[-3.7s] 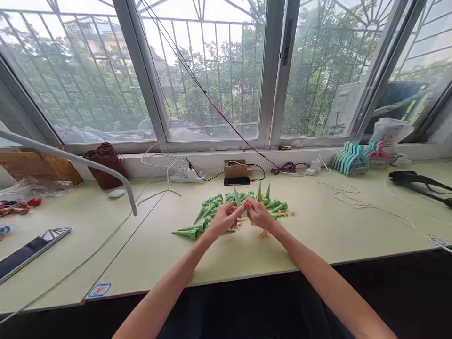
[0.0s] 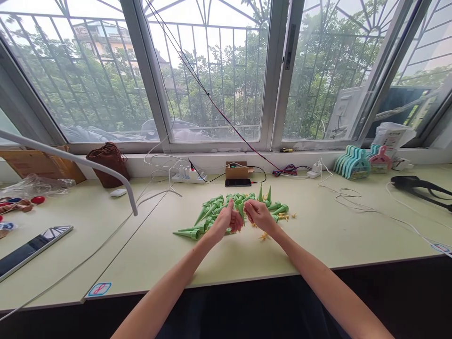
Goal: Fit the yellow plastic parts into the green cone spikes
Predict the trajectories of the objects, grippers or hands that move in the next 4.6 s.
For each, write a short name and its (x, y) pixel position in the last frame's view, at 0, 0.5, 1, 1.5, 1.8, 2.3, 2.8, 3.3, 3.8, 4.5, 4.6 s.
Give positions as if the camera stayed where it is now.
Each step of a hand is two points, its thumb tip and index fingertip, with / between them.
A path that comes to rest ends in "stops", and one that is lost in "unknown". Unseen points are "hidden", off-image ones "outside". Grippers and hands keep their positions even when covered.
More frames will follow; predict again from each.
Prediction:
green cone spike: (242, 213) (240, 208) (240, 205) (243, 210) (242, 206) (243, 208) (245, 203) (244, 209) (250, 222) (243, 208) (244, 208)
left hand: (233, 199)/(242, 225) (235, 200)/(245, 227) (237, 201)/(249, 223) (241, 204)/(246, 221) (244, 210)/(243, 220) (247, 217)/(243, 220) (243, 207)/(240, 208) (242, 205)/(244, 219) (248, 215)/(242, 219) (244, 213)/(244, 208) (245, 211)/(241, 207)

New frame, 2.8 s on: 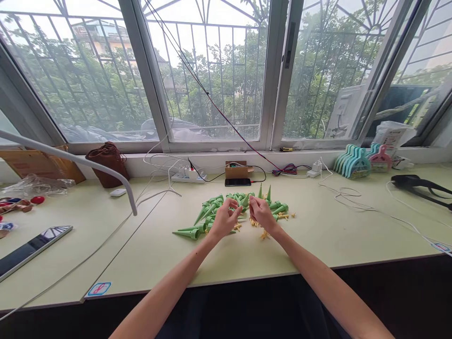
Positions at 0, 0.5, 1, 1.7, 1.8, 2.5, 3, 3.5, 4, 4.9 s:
green cone spike: (245, 202) (244, 209) (249, 221) (243, 207) (244, 207) (241, 202) (244, 206) (241, 204) stops
left hand: (243, 207)/(239, 207) (242, 205)/(244, 219) (248, 214)/(242, 219) (244, 212)/(243, 207) (245, 211)/(241, 206) (245, 209)/(241, 215) (245, 214)/(246, 215) (247, 212)/(244, 219) (245, 209)/(246, 212) (243, 209)/(243, 220)
right hand: (250, 196)/(254, 209) (248, 202)/(251, 214) (247, 201)/(253, 214) (247, 200)/(251, 214) (248, 199)/(251, 213) (246, 203)/(251, 213) (246, 203)/(253, 217) (245, 205)/(251, 215) (242, 209)/(252, 216) (238, 215)/(249, 220)

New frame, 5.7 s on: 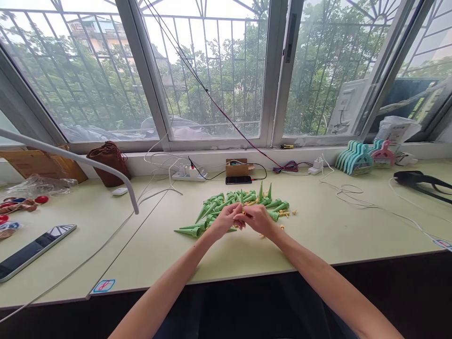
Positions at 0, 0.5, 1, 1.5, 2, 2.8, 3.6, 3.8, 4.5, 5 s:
green cone spike: (242, 200) (241, 199) (239, 197) (237, 200) (234, 199) (242, 203) (246, 209) (244, 211) stops
small yellow plastic part: (245, 214) (245, 213) (248, 211) (245, 206) (247, 202) (249, 206) (248, 205) (248, 205) stops
left hand: (243, 205)/(244, 215) (243, 205)/(243, 213) (244, 203)/(241, 210) (243, 204)/(238, 207) (241, 203)/(235, 207) (247, 214)/(244, 216) (246, 216)/(246, 214) (244, 215)/(245, 214) (245, 212)/(242, 204) (245, 211)/(242, 204)
right hand: (237, 215)/(249, 222) (237, 215)/(247, 222) (240, 210)/(250, 217) (248, 200)/(252, 211) (250, 200)/(250, 203) (251, 201)/(251, 205) (250, 204)/(249, 207) (249, 205)/(248, 207) (251, 213)/(247, 212) (252, 211)/(248, 209)

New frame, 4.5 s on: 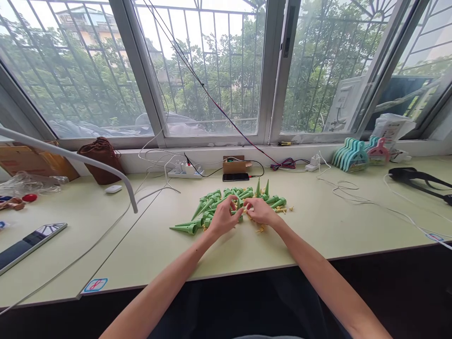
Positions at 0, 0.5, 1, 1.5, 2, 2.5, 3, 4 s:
small yellow plastic part: (244, 208) (245, 206) (246, 196) (241, 202) stops
left hand: (242, 209)/(239, 201) (242, 208)/(239, 202) (241, 205)/(237, 210) (242, 205)/(239, 214) (242, 205)/(238, 214) (241, 205)/(238, 214) (240, 203)/(238, 210) (243, 212)/(242, 215)
right hand: (248, 211)/(244, 209) (249, 208)/(245, 207) (248, 195)/(246, 197) (243, 200)/(242, 203) (243, 199)/(243, 203) (243, 199)/(242, 204) (244, 198)/(243, 204) (243, 198)/(243, 200)

